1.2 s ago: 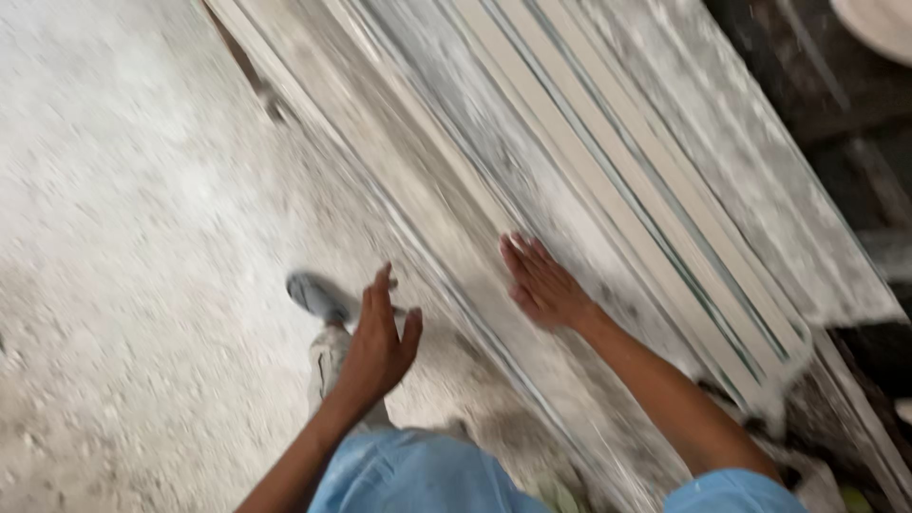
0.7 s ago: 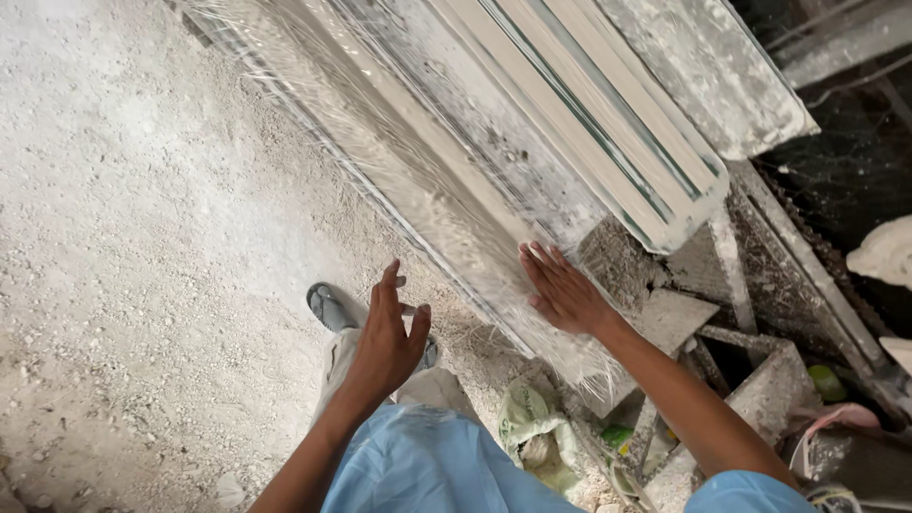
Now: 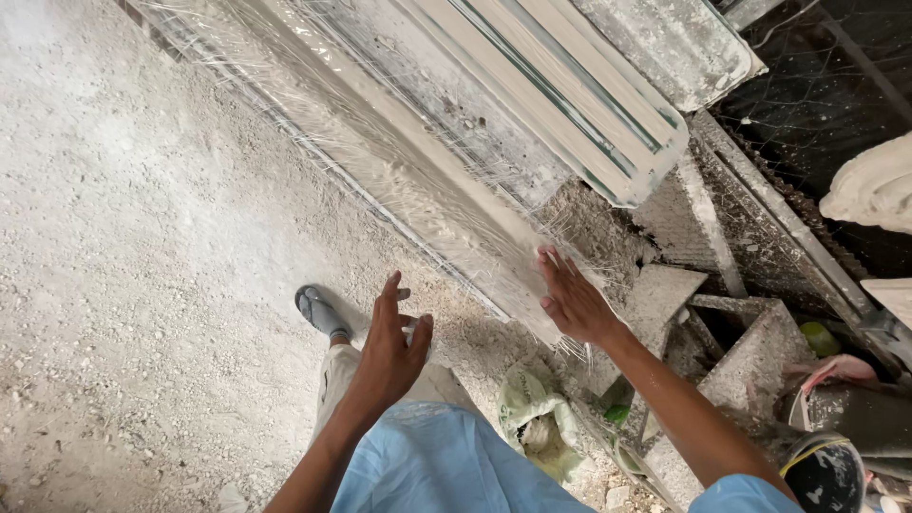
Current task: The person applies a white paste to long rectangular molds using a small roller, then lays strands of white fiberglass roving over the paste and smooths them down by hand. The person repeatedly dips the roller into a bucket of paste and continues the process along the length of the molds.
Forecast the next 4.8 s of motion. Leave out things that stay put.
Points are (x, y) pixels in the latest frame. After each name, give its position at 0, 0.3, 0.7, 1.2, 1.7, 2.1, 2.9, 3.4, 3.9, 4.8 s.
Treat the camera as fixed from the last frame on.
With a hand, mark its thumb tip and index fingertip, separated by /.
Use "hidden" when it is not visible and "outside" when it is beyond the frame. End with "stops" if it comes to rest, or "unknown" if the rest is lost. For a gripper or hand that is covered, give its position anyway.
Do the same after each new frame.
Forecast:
white fiberglass roving strands: (406, 178) (412, 176) (419, 182) (406, 177) (396, 169) (390, 165) (295, 89) (258, 54) (213, 6) outside
left hand: (428, 319)/(394, 273) (443, 326)/(412, 278) (443, 329)/(413, 280) (432, 335)/(400, 290) (430, 332)/(396, 288) (418, 322)/(384, 280) (289, 212)/(256, 176) (168, 133)/(136, 99) (116, 76)/(78, 33) outside
right hand: (545, 297)/(542, 251) (535, 298)/(548, 253) (514, 304)/(535, 260) (479, 281)/(492, 236) (428, 225)/(437, 180) (455, 254)/(467, 209) (297, 123)/(304, 69) (256, 64)/(260, 16) (202, 27)/outside outside

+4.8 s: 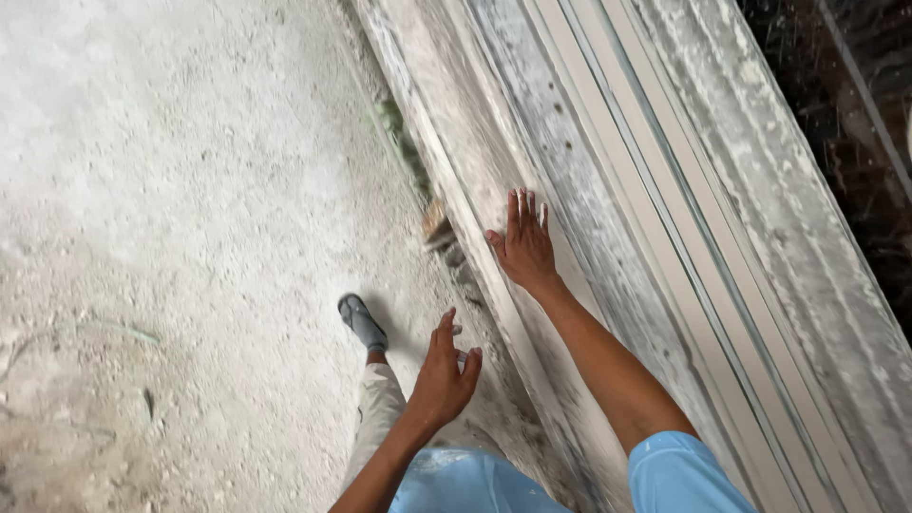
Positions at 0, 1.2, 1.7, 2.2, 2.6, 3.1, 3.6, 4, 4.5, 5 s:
white fiberglass roving strands: (520, 249) outside outside outside outside outside outside outside outside outside
left hand: (478, 351)/(450, 309) outside outside outside outside outside outside outside outside outside
right hand: (487, 233)/(515, 192) outside outside outside outside outside outside outside outside outside

